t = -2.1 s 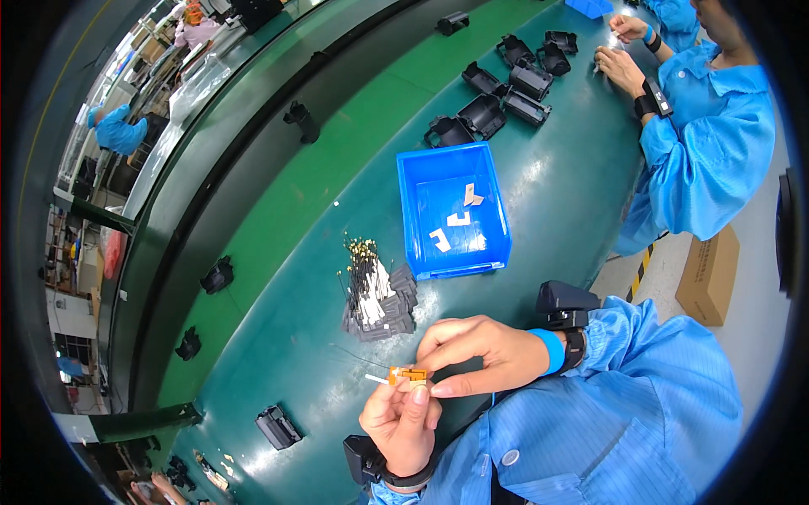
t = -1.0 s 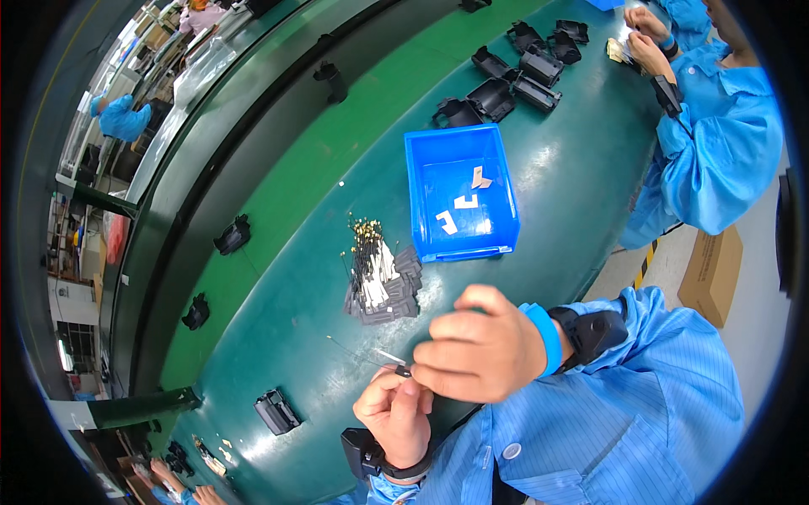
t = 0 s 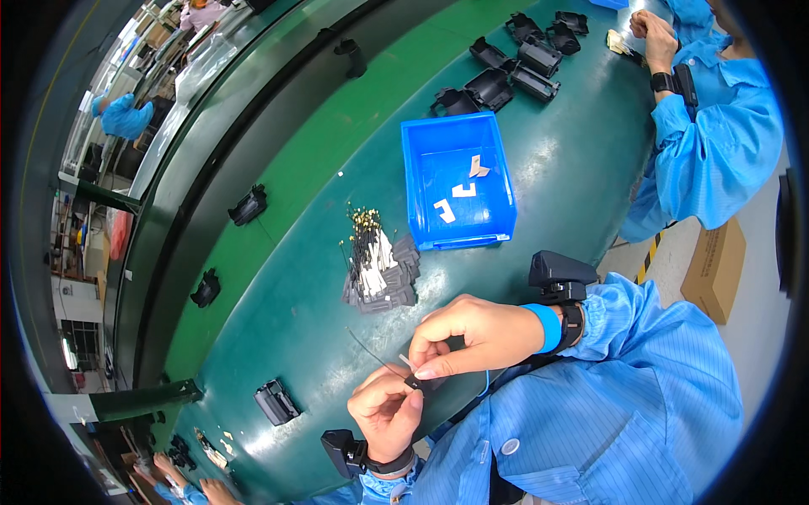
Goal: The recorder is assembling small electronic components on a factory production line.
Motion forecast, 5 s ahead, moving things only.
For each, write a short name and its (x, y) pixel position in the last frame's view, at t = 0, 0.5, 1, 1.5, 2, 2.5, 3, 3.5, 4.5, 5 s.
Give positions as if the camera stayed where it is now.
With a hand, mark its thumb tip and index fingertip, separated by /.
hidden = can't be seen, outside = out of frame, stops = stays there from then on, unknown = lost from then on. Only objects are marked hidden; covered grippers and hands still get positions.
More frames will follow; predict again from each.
black plastic housing: (277, 401) (277, 401) (278, 399) (382, 367) (414, 345) (429, 354) (429, 349) (429, 341) (423, 346) (419, 350)
flexible antenna with thin wire: (413, 380) (412, 366) (416, 333) (440, 353) (452, 363) (456, 363) (430, 365) (424, 367) (420, 369) (416, 372)
left hand: (422, 392)/(416, 390) (400, 374)/(398, 366) (294, 403)/(258, 398) (381, 395)/(368, 354) (425, 370)/(413, 346) (448, 383)/(381, 333) (456, 385)/(392, 351) (458, 377)/(390, 344) (458, 384)/(390, 352) (451, 386)/(385, 359)
right hand: (424, 380)/(421, 371) (433, 367)/(420, 355) (420, 328)/(421, 321) (436, 339)/(434, 338) (460, 357)/(454, 349) (461, 353)/(457, 346) (447, 362)/(447, 355) (439, 367)/(437, 360) (436, 369)/(431, 365) (430, 371)/(428, 368)

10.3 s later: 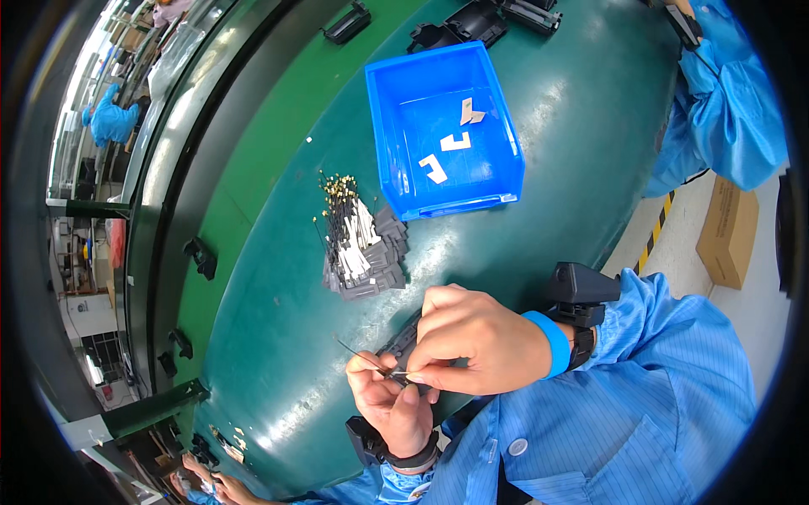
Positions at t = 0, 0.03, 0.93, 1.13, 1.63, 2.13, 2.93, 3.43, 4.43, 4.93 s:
black plastic housing: (404, 350) (404, 350) (410, 358) (410, 357) (411, 359) (415, 357) (421, 361) (422, 368) (421, 361) (419, 360)
left hand: (410, 389)/(370, 361) (410, 389)/(370, 360) (398, 387)/(367, 360) (395, 381)/(364, 360) (391, 380)/(356, 362) (399, 383)/(364, 338) (402, 383)/(364, 340) (399, 379)/(356, 353) (420, 390)/(357, 343) (421, 382)/(368, 347)
right hand: (419, 375)/(418, 376) (419, 376)/(419, 375) (429, 356)/(400, 326) (429, 358)/(402, 328) (428, 357)/(399, 330) (428, 351)/(397, 325) (434, 361)/(402, 336) (432, 373)/(401, 350) (439, 365)/(406, 340) (438, 366)/(404, 343)

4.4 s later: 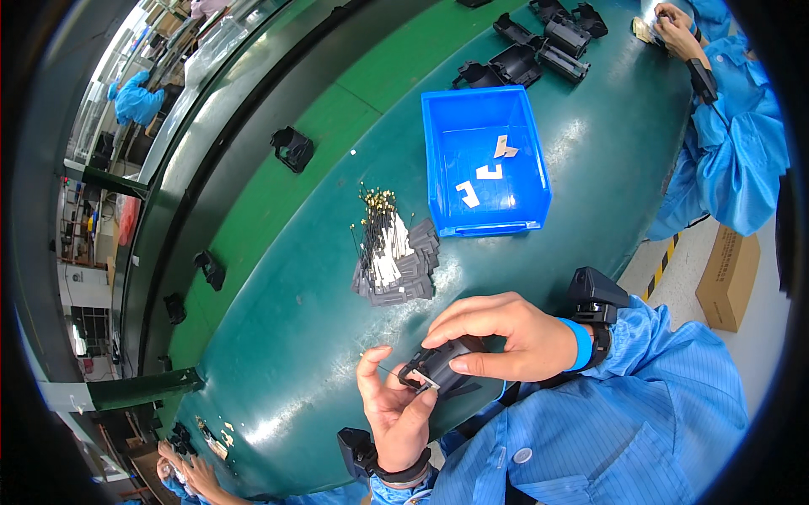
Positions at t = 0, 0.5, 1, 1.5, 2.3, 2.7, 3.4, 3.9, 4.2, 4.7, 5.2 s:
black plastic housing: (441, 366) (440, 365) (440, 361) (448, 362) (450, 352) (432, 344) (406, 343) (405, 343) (408, 340) (410, 344) (424, 332)
flexible antenna with thin wire: (429, 380) (425, 378) (427, 377) (434, 376) (433, 374) (415, 366) (402, 371) (404, 372) (407, 368) (407, 369) (421, 358)
beige adhesive backing paper: hidden hidden hidden hidden hidden hidden (426, 378) (431, 375) (432, 377) (485, 141) (485, 141)
left hand: (436, 395)/(379, 346) (439, 386)/(389, 351) (426, 385)/(390, 344) (409, 376)/(395, 340) (468, 390)/(403, 343) (449, 386)/(389, 338) (429, 388)/(369, 349) (437, 383)/(371, 358) (439, 385)/(372, 352) (430, 385)/(372, 349) (454, 385)/(386, 341)
right hand: (460, 369)/(432, 343) (459, 369)/(431, 346) (457, 365)/(429, 341) (463, 360)/(436, 336) (477, 346)/(447, 315) (463, 379)/(461, 352) (446, 383)/(441, 369) (445, 382)/(449, 369) (450, 370)/(459, 362) (535, 183)/(540, 174) (457, 375)/(456, 352)

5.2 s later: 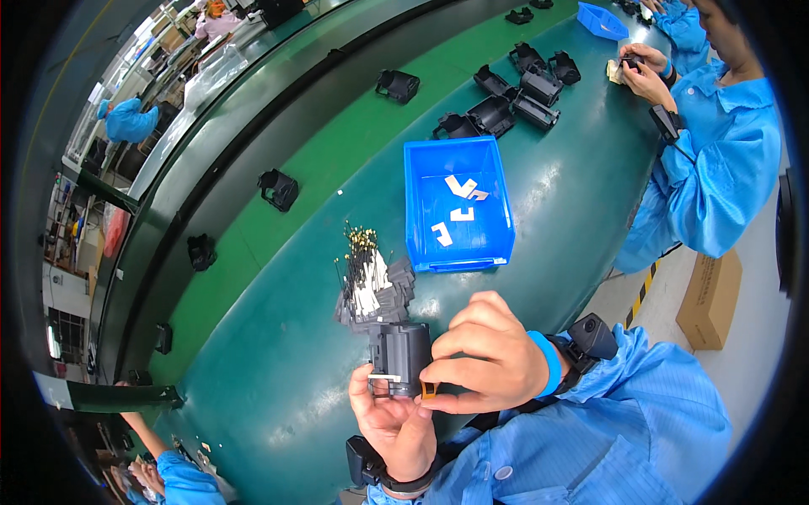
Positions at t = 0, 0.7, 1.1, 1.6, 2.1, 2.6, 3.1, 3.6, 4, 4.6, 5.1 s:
black plastic housing: (401, 357) (411, 362) (411, 364) (409, 367) (406, 359) (407, 363) (404, 364) (403, 364) (399, 369) (439, 357) (445, 351)
flexible antenna with thin wire: (398, 380) (408, 384) (409, 386) (407, 389) (405, 378) (405, 384) (403, 385) (400, 386) (398, 390) (423, 380) (431, 373)
left hand: (429, 406)/(366, 365) (437, 397)/(382, 364) (434, 400)/(382, 367) (433, 403)/(380, 370) (427, 391)/(372, 362) (430, 395)/(379, 367) (429, 396)/(377, 367) (427, 397)/(375, 368) (426, 407)/(373, 375) (441, 403)/(393, 357) (453, 395)/(400, 346)
right hand: (431, 395)/(429, 372) (439, 379)/(451, 369) (437, 374)/(450, 366) (433, 377)/(441, 366) (435, 389)/(441, 377) (431, 374)/(437, 363) (425, 370)/(437, 361) (422, 370)/(434, 361) (424, 368)/(434, 352) (454, 369)/(428, 296) (443, 357)/(425, 291)

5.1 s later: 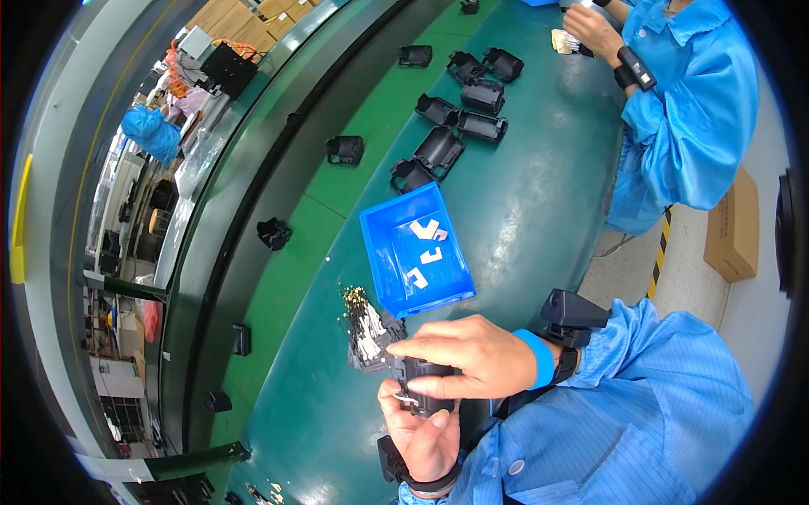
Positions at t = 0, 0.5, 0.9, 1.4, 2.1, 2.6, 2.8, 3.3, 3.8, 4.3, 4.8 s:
black plastic housing: (425, 384) (427, 374) (418, 375) (418, 374) (396, 382) (377, 373) (381, 382) (229, 337) (251, 297) (251, 279) (251, 279)
left hand: (440, 416)/(394, 382) (442, 396)/(398, 375) (423, 397)/(390, 376) (408, 411)/(387, 371) (384, 400)/(369, 387) (350, 408)/(341, 396) (365, 401)/(354, 383) (247, 339)/(222, 335) (262, 306)/(233, 293) (306, 350)/(300, 347) (390, 380)/(346, 355)
right hand: (419, 391)/(394, 344) (426, 349)/(400, 336) (426, 360)/(397, 338) (423, 352)/(399, 333) (399, 384)/(367, 347) (383, 416)/(347, 358) (397, 406)/(364, 358) (446, 328)/(426, 301) (442, 342)/(429, 334) (449, 372)/(442, 364) (413, 370)/(391, 358)

